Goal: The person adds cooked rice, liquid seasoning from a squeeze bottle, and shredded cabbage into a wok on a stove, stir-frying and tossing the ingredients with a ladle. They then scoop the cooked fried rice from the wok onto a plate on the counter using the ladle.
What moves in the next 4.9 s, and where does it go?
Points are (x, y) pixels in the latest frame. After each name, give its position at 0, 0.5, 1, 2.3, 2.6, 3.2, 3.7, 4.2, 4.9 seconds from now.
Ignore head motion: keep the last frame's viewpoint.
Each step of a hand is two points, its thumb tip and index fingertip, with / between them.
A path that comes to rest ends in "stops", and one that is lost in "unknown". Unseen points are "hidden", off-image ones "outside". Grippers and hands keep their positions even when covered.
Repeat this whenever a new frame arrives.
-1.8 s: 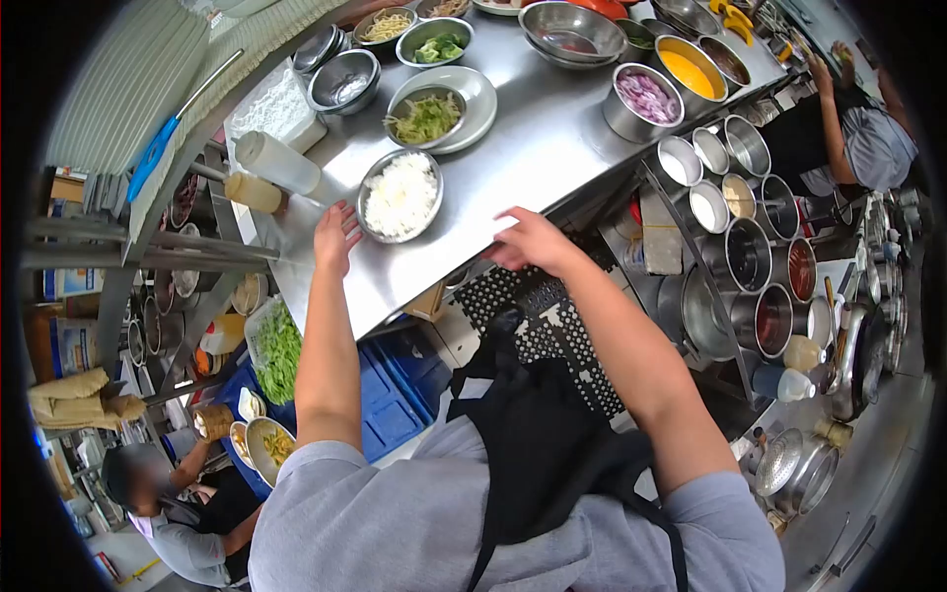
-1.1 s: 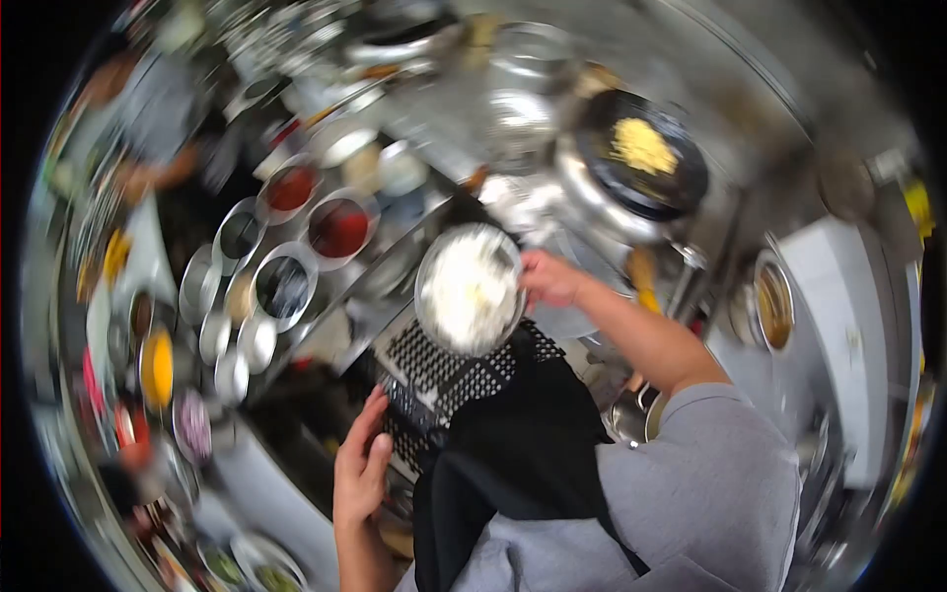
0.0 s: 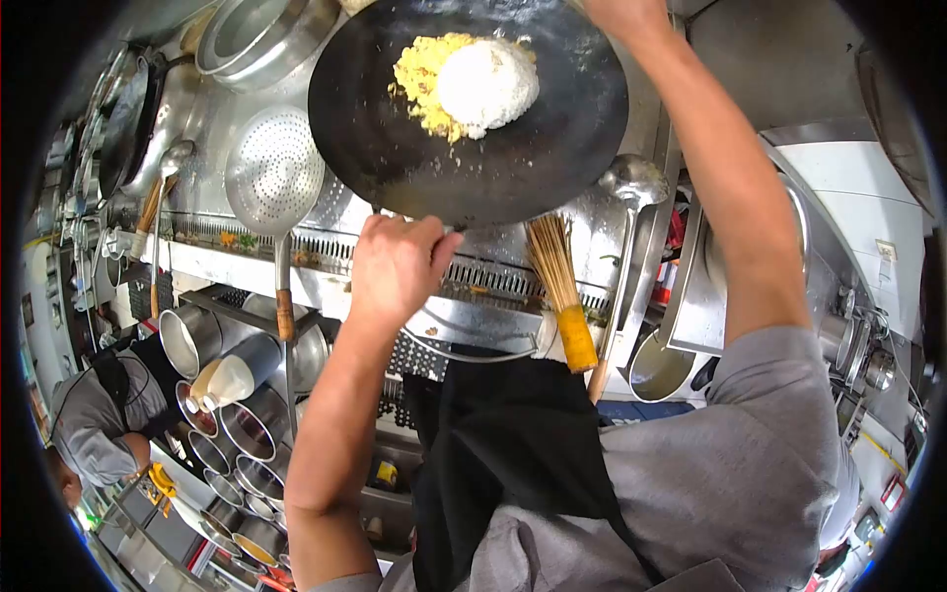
shallow steel bowl: outside outside (344, 543) hidden hidden hidden hidden hidden hidden
black wok: (468, 108) (468, 89) stops
squeeze bottle of dark sauce: (244, 370) (244, 370) (244, 370) (237, 365) (224, 365) (241, 163) (329, 116) (207, 249) (250, 384)
steel ladle with wooden handle: (623, 274) (623, 274) (623, 274) (623, 274) (621, 273) (605, 204) (516, 201) (553, 188) (542, 2)
left hand: (456, 238)/(433, 246) (433, 307)/(413, 277) (412, 542)/(401, 537) (252, 354)/(231, 391) (238, 357)/(210, 377) (203, 179)/(246, 95) (330, 125)/(374, 71) (189, 292)/(181, 208) (262, 388)/(230, 406)
right hand: outside outside (352, 558)/(351, 553) (555, 429)/(555, 414) (587, 378)/(606, 368) (569, 381)/(595, 317) (485, 365)/(508, 305) (542, 423)/(521, 345) outside

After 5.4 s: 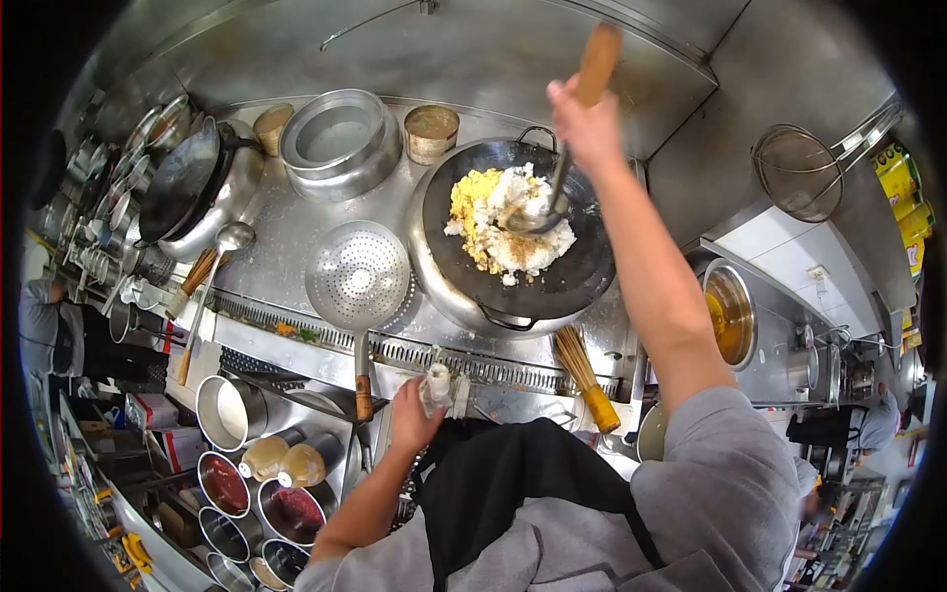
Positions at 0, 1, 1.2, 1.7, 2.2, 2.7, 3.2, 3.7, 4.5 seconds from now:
black wok: (519, 231) (520, 228) (525, 223) (517, 220) (518, 229) (515, 237) (507, 251) (495, 270) (538, 224)
steel ladle with wooden handle: (564, 155) (575, 182) (634, 182) (559, 161) (580, 201) (570, 193) (601, 190) (619, 173) (670, 109)
white cloth: (436, 388) (494, 320) (486, 311) (491, 306) (486, 308) (483, 328) (465, 359) (460, 383) (495, 329)
cooked rice: (524, 222) (531, 226) (530, 219) (519, 216) (516, 224) (523, 227) (525, 217) (523, 199) (526, 221)
left hand: (440, 408)/(420, 377) (496, 296)/(510, 314) (500, 301)/(500, 301) (498, 306)/(495, 302) (499, 308)/(502, 313) (493, 331)/(496, 329) (475, 364)/(475, 354) (472, 388)/(473, 371) (502, 309)/(507, 320)
right hand: (549, 88)/(563, 95) (587, 121)/(597, 141) (675, 122)/(678, 140) (537, 103)/(552, 119) (596, 128)/(606, 146) (589, 124)/(598, 140) (641, 107)/(646, 125) (634, 80)/(641, 99) outside/(752, 9)

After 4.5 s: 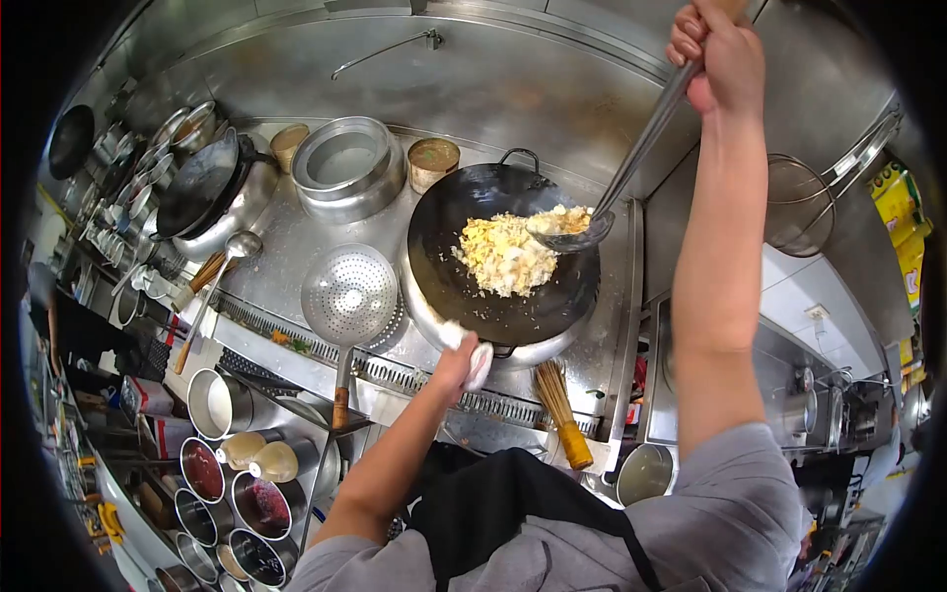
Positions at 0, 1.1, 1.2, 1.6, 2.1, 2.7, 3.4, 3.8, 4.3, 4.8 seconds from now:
black wok: (503, 255) (450, 245) (450, 245) (488, 258) (501, 247) (483, 251) (486, 278) (453, 308) (452, 281) (473, 256)
steel ladle with wooden handle: (644, 141) (525, 231) (519, 242) (540, 253) (607, 221) (527, 222) (581, 250) (610, 234) (571, 243) (573, 156)
white cloth: (469, 355) (427, 378) (439, 365) (466, 344) (472, 343) (470, 339) (473, 355) (453, 367) (462, 359) (467, 348)
cooked rice: (507, 253) (435, 248) (455, 254) (491, 259) (498, 246) (479, 253) (482, 305) (466, 309) (453, 299) (476, 256)
left hand: (473, 336)/(479, 348) (431, 357)/(441, 367) (440, 337)/(456, 354) (478, 330)/(482, 337) (479, 332)/(481, 335) (479, 332)/(481, 334) (481, 347)/(484, 355) (460, 355)/(464, 362) (473, 351)/(475, 355) (475, 335)/(480, 349)
right hand: outside/(697, 18) (527, 151)/(551, 164) (533, 163)/(549, 179) (561, 179)/(570, 195) (648, 151)/(654, 169) (509, 170)/(524, 189) (641, 146)/(642, 165) (682, 85)/(680, 132) (601, 123)/(609, 158) (554, 34)/(577, 68)

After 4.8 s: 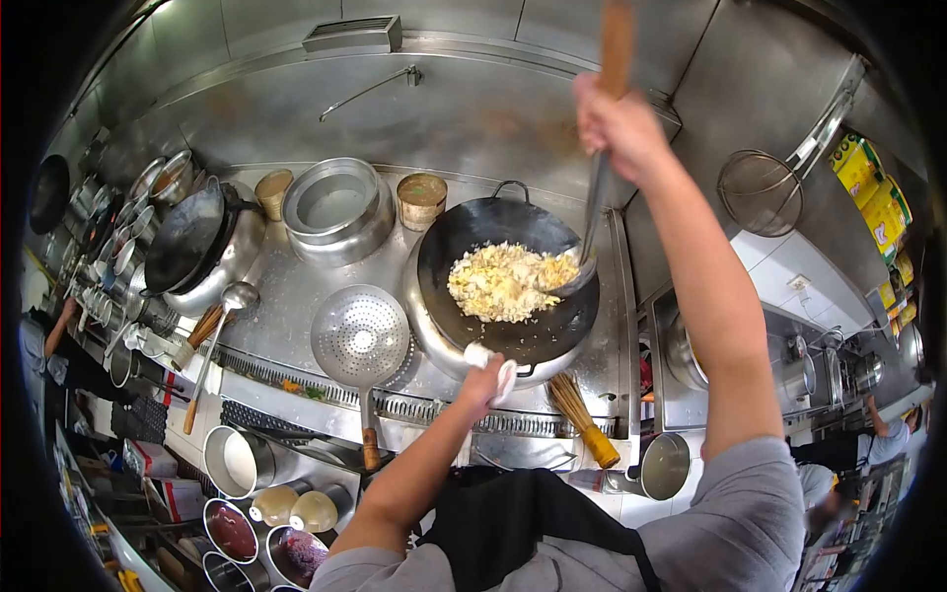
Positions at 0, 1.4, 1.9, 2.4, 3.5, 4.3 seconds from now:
black wok: (507, 281) (523, 273) (518, 258) (513, 262) (509, 313) (491, 316)
steel ladle with wooden handle: (596, 185) (593, 240) (584, 218) (568, 227) (550, 274) (631, 251)
white cloth: (493, 370) (496, 363) (495, 360) (494, 364) (489, 385) (483, 399)
cooked rice: (506, 281) (521, 276) (521, 257) (510, 267) (505, 321) (508, 309)
left hand: (500, 357)/(505, 370) (504, 353)/(505, 359) (499, 352)/(498, 350) (502, 355)/(504, 359) (497, 378)/(497, 380) (492, 391)/(492, 386)
right hand: (577, 80)/(592, 108) (618, 180)/(618, 190) (606, 180)/(606, 198) (585, 164)/(591, 184) (563, 198)/(574, 210) (685, 128)/(694, 159)

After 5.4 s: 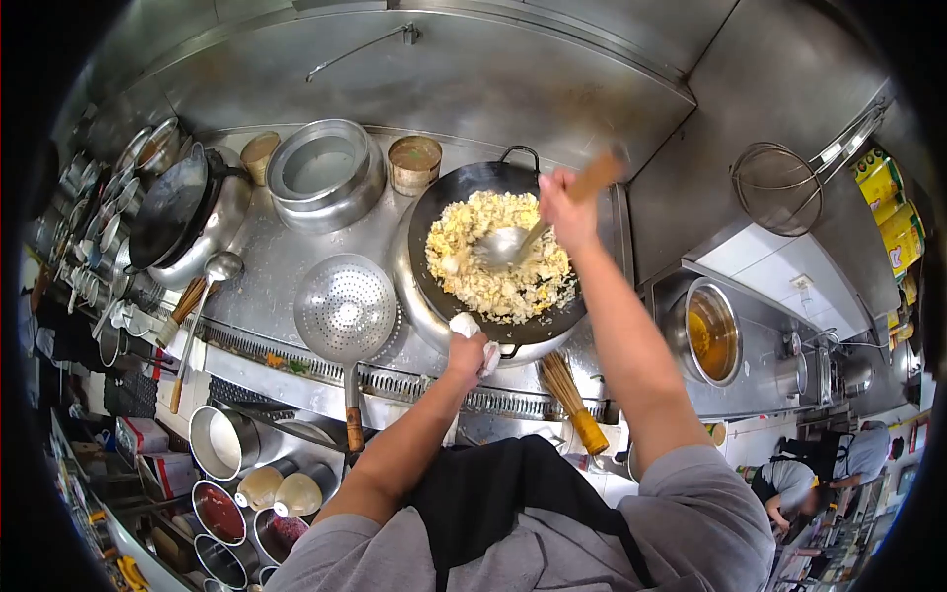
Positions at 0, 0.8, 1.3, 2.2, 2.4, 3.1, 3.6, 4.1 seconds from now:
black wok: (502, 252) (505, 252) (503, 249) (505, 245) (506, 246) (505, 254) (486, 317) (484, 321)
steel ladle with wooden handle: (539, 228) (584, 238) (558, 249) (582, 200) (538, 215) (538, 253) (635, 231) (652, 205)
white cloth: (476, 340) (476, 339) (475, 341) (476, 340) (475, 338) (474, 339) (455, 431) (452, 431)
cooked rice: (499, 258) (520, 258) (512, 251) (503, 247) (496, 251) (503, 279) (490, 331) (500, 317)
left hand: (487, 331)/(484, 328) (485, 333)/(481, 334) (485, 337)/(488, 345) (485, 331)/(485, 338) (482, 330)/(476, 332) (483, 331)/(483, 335) (470, 413)/(468, 403) (468, 424)/(464, 407)
right hand: (540, 176)/(553, 196) (600, 172)/(606, 199) (573, 205)/(576, 226) (613, 137)/(609, 154) (529, 165)/(538, 183) (545, 199)/(553, 217) (709, 134)/(713, 157) (725, 59)/(724, 104)

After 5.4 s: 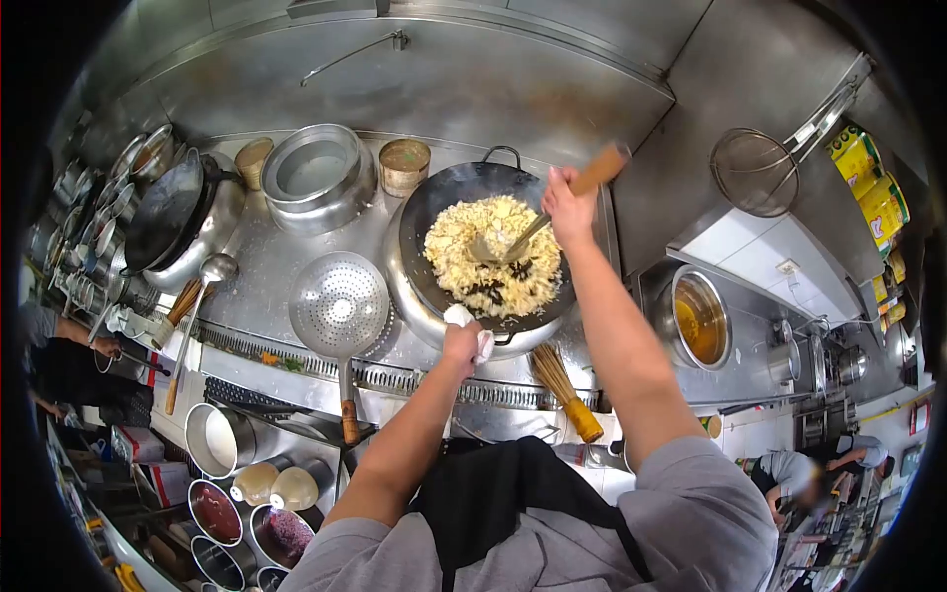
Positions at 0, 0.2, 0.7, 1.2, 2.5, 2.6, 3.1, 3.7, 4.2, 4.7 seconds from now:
black wok: (493, 247) (491, 245) (495, 246) (497, 247) (490, 270) (475, 296) (474, 301) (487, 253) stops
steel ladle with wooden handle: (539, 223) (559, 215) (551, 212) (558, 185) (541, 217) (584, 176) (606, 175) (595, 192) (516, 225) (547, 209)
white cloth: (472, 332) (470, 331) (470, 331) (468, 330) (453, 372) (438, 415) (444, 419) (467, 339) stops
cooked rice: (493, 256) (494, 246) (498, 247) (503, 253) (495, 259) (496, 267) (494, 261) (477, 249) (477, 241) (488, 245)
left hand: (479, 321)/(478, 321) (480, 322)/(476, 323) (477, 321)/(475, 320) (475, 319)/(475, 320) (459, 367)/(458, 362) (452, 411)/(449, 402) (457, 410)/(453, 396) (476, 332)/(474, 330) (475, 321)/(470, 318) (477, 324)/(479, 329)
right hand: (552, 168)/(561, 179) (556, 171)/(567, 186) (564, 159)/(572, 175) (551, 128)/(562, 152) (551, 144)/(560, 159) (613, 81)/(616, 101) (657, 77)/(663, 98) (631, 83)/(638, 108) (534, 196)/(542, 210) (551, 140)/(565, 160)

